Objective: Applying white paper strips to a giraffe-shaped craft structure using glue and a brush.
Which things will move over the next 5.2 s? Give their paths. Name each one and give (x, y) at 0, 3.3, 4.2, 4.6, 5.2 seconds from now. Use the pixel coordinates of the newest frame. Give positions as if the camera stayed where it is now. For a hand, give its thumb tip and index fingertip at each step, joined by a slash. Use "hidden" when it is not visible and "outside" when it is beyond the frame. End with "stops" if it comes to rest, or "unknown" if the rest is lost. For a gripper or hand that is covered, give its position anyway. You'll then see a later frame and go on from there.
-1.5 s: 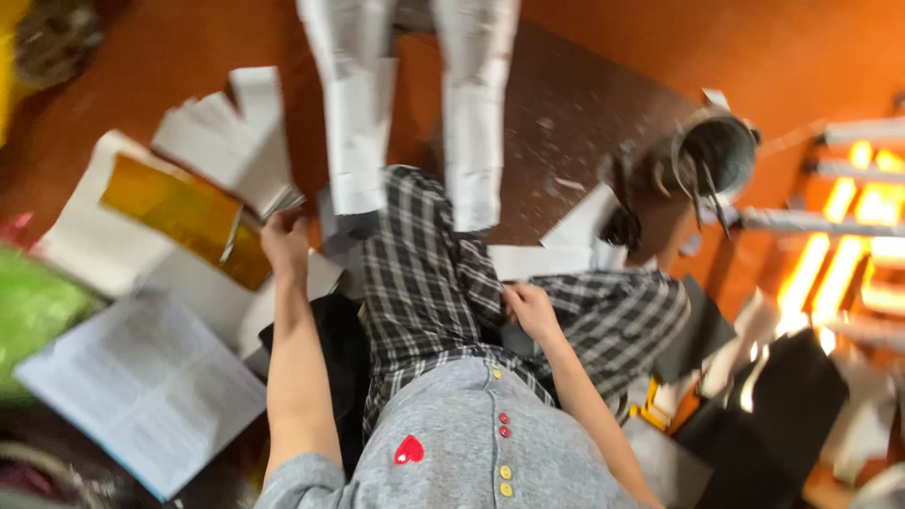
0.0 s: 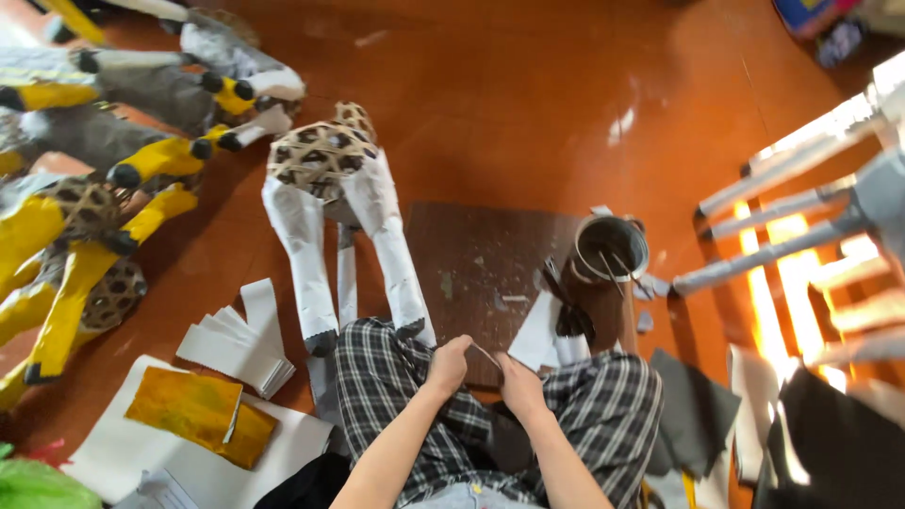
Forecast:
white paper strip with zigzag edges: (485, 355) (482, 319) (486, 322) (495, 332) (501, 320)
left hand: (464, 348)/(475, 345) (461, 347)/(462, 330) (467, 346)/(466, 333) (469, 354)/(478, 336) (472, 341)/(477, 334)

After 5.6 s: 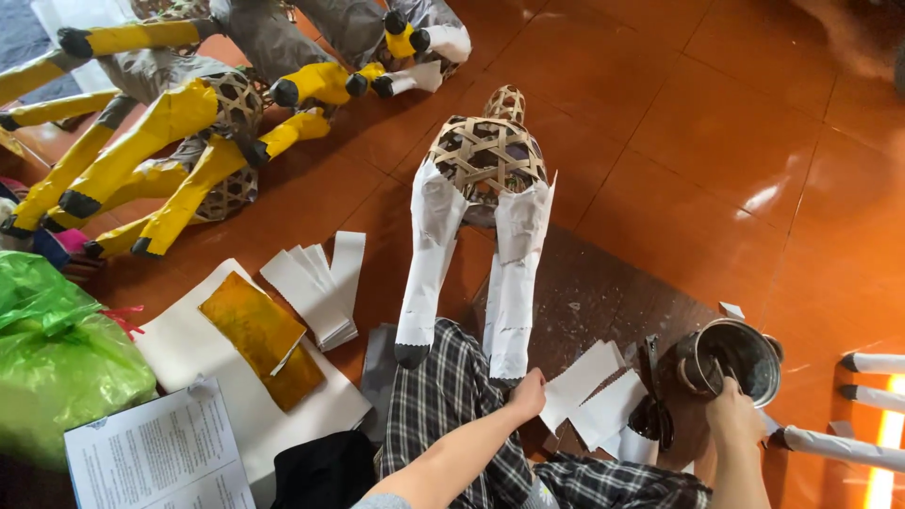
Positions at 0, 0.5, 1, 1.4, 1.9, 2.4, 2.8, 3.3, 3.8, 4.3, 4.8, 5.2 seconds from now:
white paper strip with zigzag edges: (577, 383) (577, 382) (567, 380) (568, 384) (567, 387) (567, 384) (566, 380) (554, 362) (557, 362) (548, 362) (557, 359) (549, 356)
thin wooden glue brush: (720, 378) (703, 379) (704, 404) (730, 407) (736, 416) (728, 403) (655, 402) (600, 397) (590, 374) (578, 419) (558, 440) (599, 450)
left hand: (539, 386)/(543, 389) (543, 395)/(540, 393) (532, 385)/(536, 390) (527, 387)/(530, 395) (525, 391)/(530, 389) (526, 391)/(535, 390) (538, 386)/(532, 381) (534, 378)/(533, 371) (548, 381)/(539, 384) (539, 393)/(536, 392) (536, 383)/(531, 384) (536, 380)/(530, 378)
right hand: (727, 404)/(722, 395) (691, 414)/(700, 406) (700, 423)/(694, 413) (705, 427)/(714, 429) (711, 438)/(712, 433) (705, 429)/(707, 426) (682, 441)/(684, 432) (598, 436)/(592, 428) (600, 413)/(593, 392) (583, 467)/(579, 446) (565, 503)/(562, 475) outside/(593, 481)

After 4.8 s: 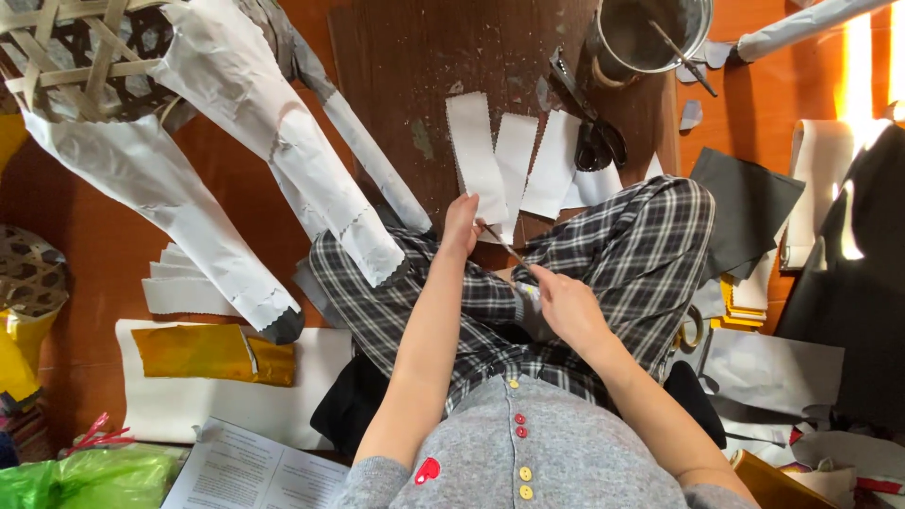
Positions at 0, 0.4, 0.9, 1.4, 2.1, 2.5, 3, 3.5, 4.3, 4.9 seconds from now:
white paper strip with zigzag edges: (477, 157) (466, 160) (479, 168) (484, 175) (485, 179) (483, 176) (476, 180) (476, 183) (468, 187) (492, 177)
thin wooden glue brush: (508, 247) (547, 229) (504, 164) (568, 125) (653, 81) stops
left hand: (472, 197)/(471, 197) (468, 195)/(465, 194) (487, 199)/(489, 196) (494, 205)/(493, 205) (501, 201)/(498, 208) (492, 202)/(493, 211) (471, 202)/(477, 208) (468, 204)/(471, 206) (484, 222)/(472, 188) (465, 185)/(472, 189)
right hand: (545, 292)/(531, 271) (571, 287)/(558, 257) (536, 209)/(521, 179) (578, 170)/(567, 140) (522, 236)/(500, 198) (516, 220)/(507, 217) (514, 221)/(510, 220) (518, 211)/(513, 212) (511, 209)/(508, 209) (486, 231)/(482, 218)

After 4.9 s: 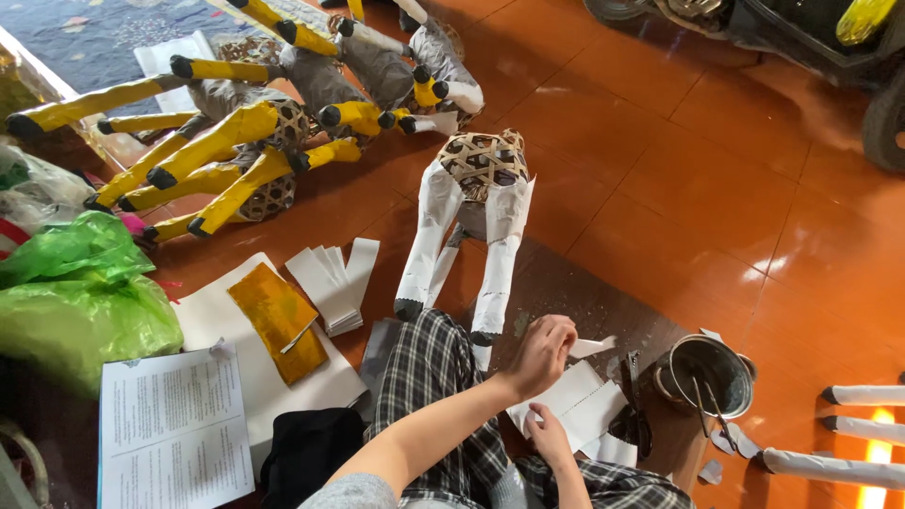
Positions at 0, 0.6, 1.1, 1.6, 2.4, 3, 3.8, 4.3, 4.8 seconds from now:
white paper strip with zigzag edges: (587, 346) (593, 383) (588, 394) (592, 394) (586, 401) (551, 407) (476, 249) (483, 212) (480, 217)
left hand: (569, 339)/(572, 344) (585, 388)/(582, 388) (582, 399)/(580, 398) (572, 403)/(573, 403) (572, 409)/(572, 406) (519, 402)/(514, 396) (401, 224)/(403, 228) (412, 194)/(416, 196) (414, 197)/(419, 203)
right hand: (528, 411)/(528, 405) (563, 403)/(567, 383) (570, 405)/(570, 389) (570, 407)/(570, 397) (571, 406)/(570, 399) (579, 422)/(573, 419) (563, 239)/(556, 245) (543, 201)/(550, 192) (537, 210)/(550, 200)

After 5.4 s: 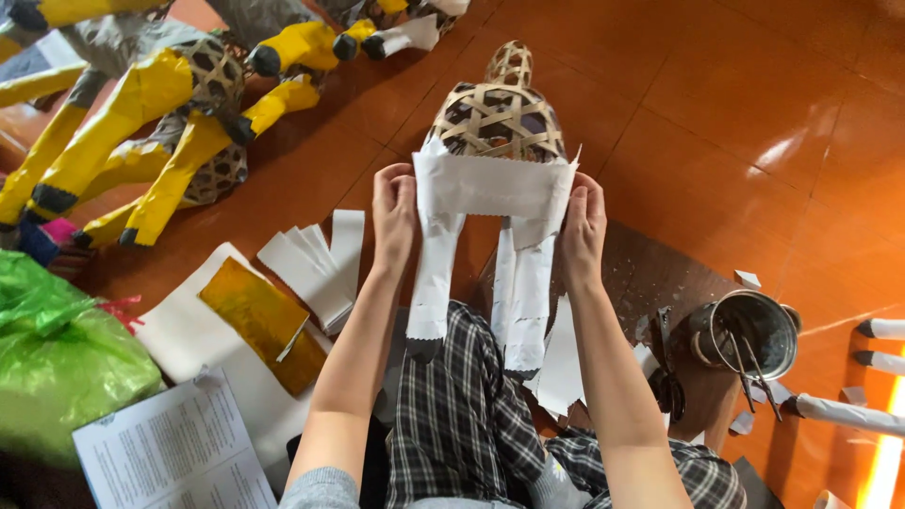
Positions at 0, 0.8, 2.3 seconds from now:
white paper strip with zigzag edges: (493, 187) (499, 182) (495, 168)
left hand: (407, 174)/(407, 166) (425, 156)/(433, 152) (558, 361)/(565, 368)
right hand: (590, 186)/(579, 172) (603, 176)/(579, 138) (542, 383)/(556, 371)

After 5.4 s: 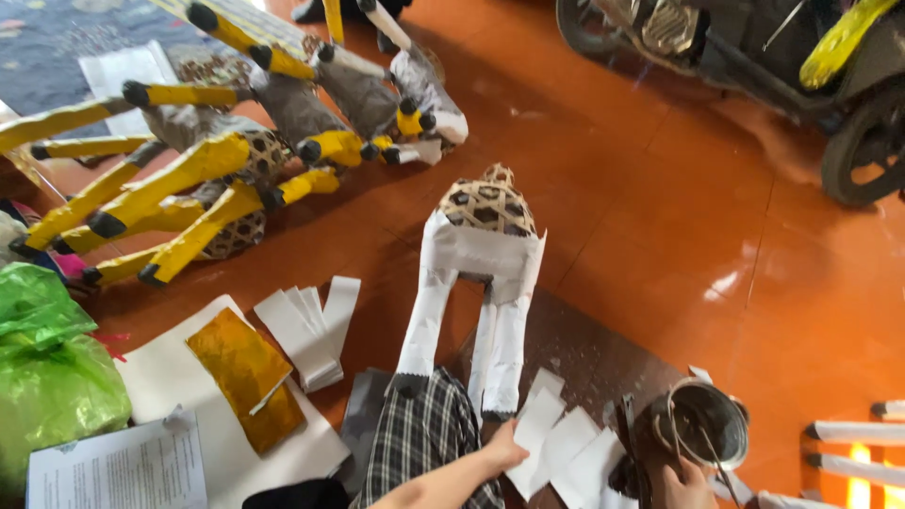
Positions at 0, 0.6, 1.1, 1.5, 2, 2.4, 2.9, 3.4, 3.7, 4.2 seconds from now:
thin wooden glue brush: (674, 441) (666, 439) (669, 430) (636, 440) (626, 439) (558, 440) (565, 397) (564, 419) (564, 440) (548, 492)
left hand: (529, 454)/(526, 425) (512, 452)/(512, 433) (519, 450)/(510, 434) (521, 448)/(521, 437) (521, 454)/(521, 440) (532, 459)/(527, 446) (517, 470)/(509, 458) (510, 463)/(505, 456) (511, 464)/(504, 464) (520, 448)/(512, 454)
right hand: (668, 465)/(679, 460) (666, 480)/(651, 474) (660, 467)/(660, 468) (647, 472)/(646, 480) (616, 476)/(600, 474) (566, 485)/(571, 469) (564, 440)/(560, 425) (552, 481)/(553, 451) outside/(553, 478) outside

